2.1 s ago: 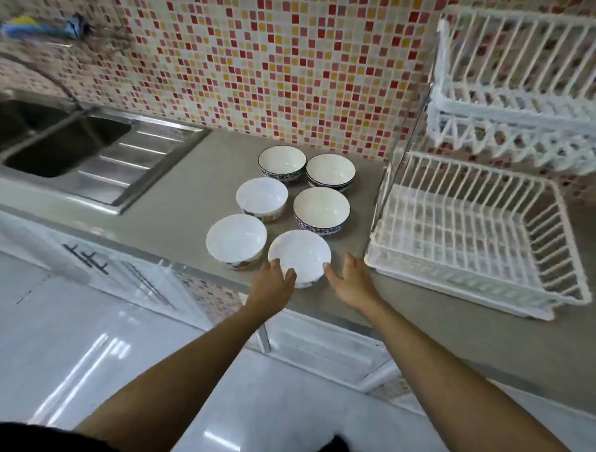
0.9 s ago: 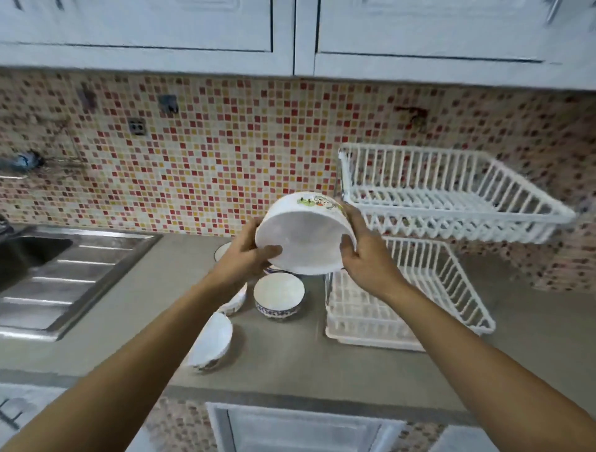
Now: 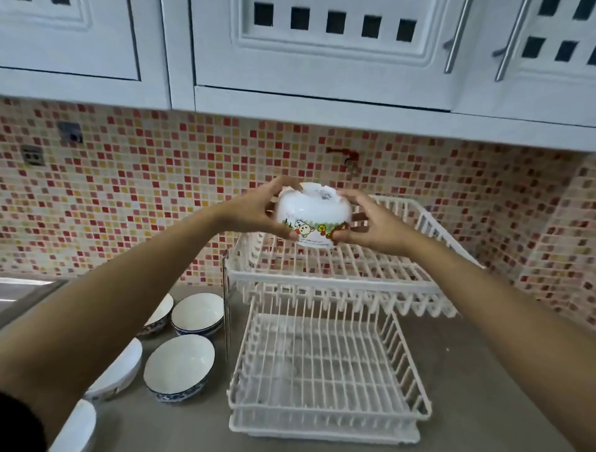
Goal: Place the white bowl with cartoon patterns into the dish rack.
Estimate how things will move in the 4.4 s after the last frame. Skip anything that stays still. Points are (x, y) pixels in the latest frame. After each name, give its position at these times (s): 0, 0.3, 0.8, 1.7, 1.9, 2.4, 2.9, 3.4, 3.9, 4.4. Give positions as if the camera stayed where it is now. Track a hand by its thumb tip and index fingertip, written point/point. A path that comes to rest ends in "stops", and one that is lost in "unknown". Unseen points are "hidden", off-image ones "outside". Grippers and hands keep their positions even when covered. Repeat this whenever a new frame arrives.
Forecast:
white bowl with cartoon patterns: (313, 215) (309, 233) (306, 240) (296, 248) stops
white bowl with cartoon patterns: (74, 429) (74, 429) (74, 429) (74, 429) (74, 429) (76, 443) (78, 318) (200, 179) (301, 200) (310, 218)
left hand: (295, 240)/(301, 196) (293, 255)/(297, 215) (295, 252)/(297, 215) (63, 249)/(65, 249) (18, 332)/(13, 345) (18, 428)/(6, 440) (7, 324)/(25, 303) (117, 156)/(170, 150) (307, 216)/(297, 173) (306, 225)/(302, 199)
right hand: (329, 238)/(332, 197) (322, 254)/(324, 222) (322, 256)/(320, 224) (71, 250)/(86, 215) (44, 352)/(93, 326) (77, 451)/(105, 418) (78, 319)/(94, 293) (228, 181)/(226, 150) (313, 233)/(320, 177) (323, 223)/(328, 191)

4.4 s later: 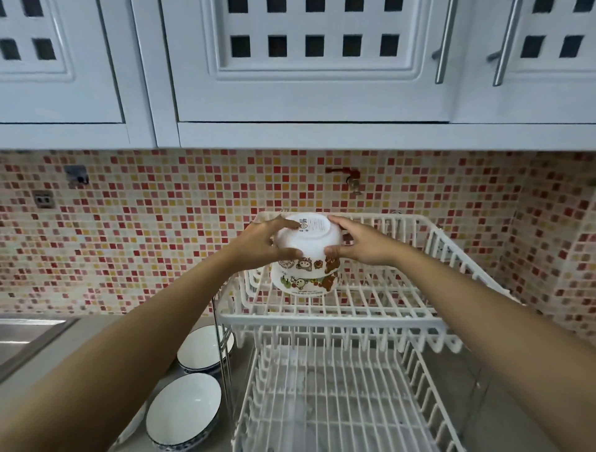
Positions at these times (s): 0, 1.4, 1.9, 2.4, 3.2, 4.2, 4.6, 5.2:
white bowl with cartoon patterns: (308, 245) (284, 263) stops
white bowl with cartoon patterns: (133, 425) (133, 425) (127, 415) (99, 361) (223, 189) (309, 242) (308, 244) (310, 268)
left hand: (303, 254)/(299, 226) (56, 327)/(55, 336) (72, 416)/(65, 420) (40, 370)/(41, 362) (168, 200)/(178, 145) (293, 254)/(305, 204) (312, 288)/(300, 225) (309, 308)/(305, 231)
right hand: (322, 251)/(326, 215) (96, 327)/(123, 302) (135, 399)/(149, 383) (115, 341)/(118, 327) (241, 201)/(254, 168) (328, 266)/(319, 206) (322, 282)/(321, 209) (326, 305)/(317, 231)

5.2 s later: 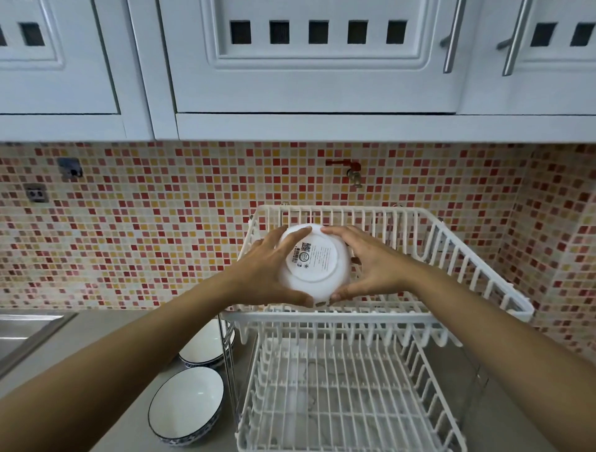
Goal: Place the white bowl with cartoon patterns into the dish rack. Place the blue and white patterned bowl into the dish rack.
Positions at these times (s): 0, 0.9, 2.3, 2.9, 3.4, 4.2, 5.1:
blue and white patterned bowl: (186, 405) (186, 405) (101, 302) (242, 178) (418, 181) (400, 255) (389, 267)
left hand: (313, 304)/(308, 225) (74, 215)/(88, 210) (73, 299)/(81, 288) (144, 123)/(235, 136) (415, 201)/(398, 162) (404, 276)/(394, 227) (387, 218)/(379, 194)
right hand: (330, 300)/(320, 225) (105, 236)/(138, 212) (135, 292)/(161, 260) (302, 173)/(291, 123) (443, 210)/(439, 140) (427, 280)/(408, 229) (418, 246)/(403, 204)

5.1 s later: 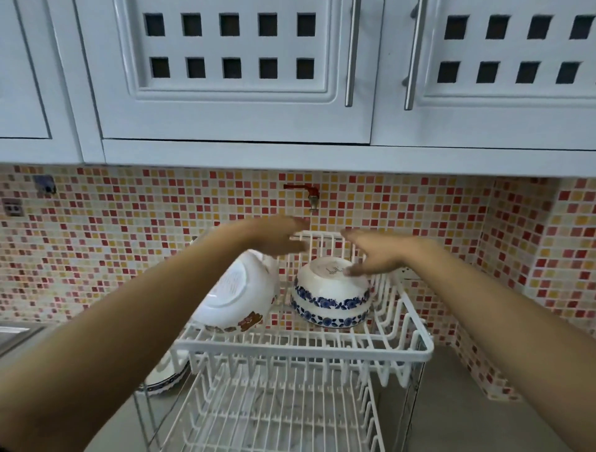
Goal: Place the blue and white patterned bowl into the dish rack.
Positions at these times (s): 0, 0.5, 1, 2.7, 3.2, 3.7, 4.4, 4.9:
blue and white patterned bowl: (99, 367) (99, 367) (99, 367) (37, 318) (112, 270) (232, 195) (336, 265) (338, 271)
left hand: (311, 245)/(311, 220) (154, 228)/(152, 226) (50, 285)/(50, 288) outside/(7, 296) unknown
right hand: (342, 275)/(337, 230) (171, 236)/(186, 226) (81, 279)/(99, 273) (58, 323)/(77, 300) unknown

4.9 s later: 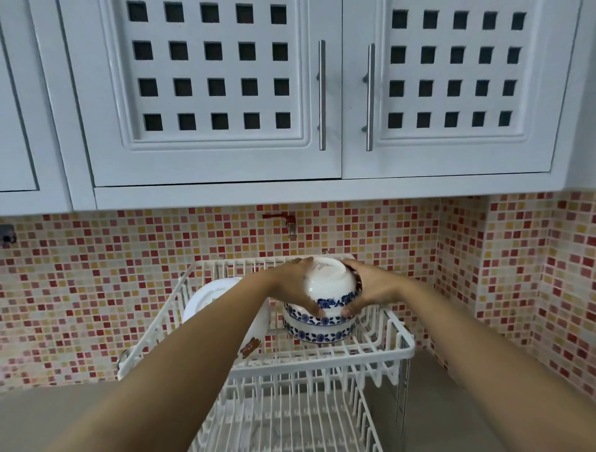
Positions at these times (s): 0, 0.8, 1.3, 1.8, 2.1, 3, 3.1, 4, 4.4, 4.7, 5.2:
blue and white patterned bowl: (149, 418) (149, 418) (149, 418) (149, 418) (149, 419) (47, 361) (42, 335) (260, 248) (330, 268) (342, 298) (337, 306)
left hand: (324, 314)/(316, 258) (287, 252)/(285, 238) (60, 275)/(72, 276) (48, 396)/(45, 416) (92, 421)/(87, 442) outside/(13, 327) outside (211, 266)/(223, 210) (331, 302)/(313, 245) (346, 341)/(334, 264) (343, 354)/(319, 267)
right hand: (339, 320)/(333, 266) (314, 263)/(300, 237) (51, 287)/(78, 267) (112, 393)/(140, 393) (147, 420)/(177, 420) (61, 360)/(78, 326) (57, 346)/(58, 306) (281, 257)/(268, 191) (338, 317)/(346, 226) (353, 349)/(352, 258) (356, 354)/(342, 274)

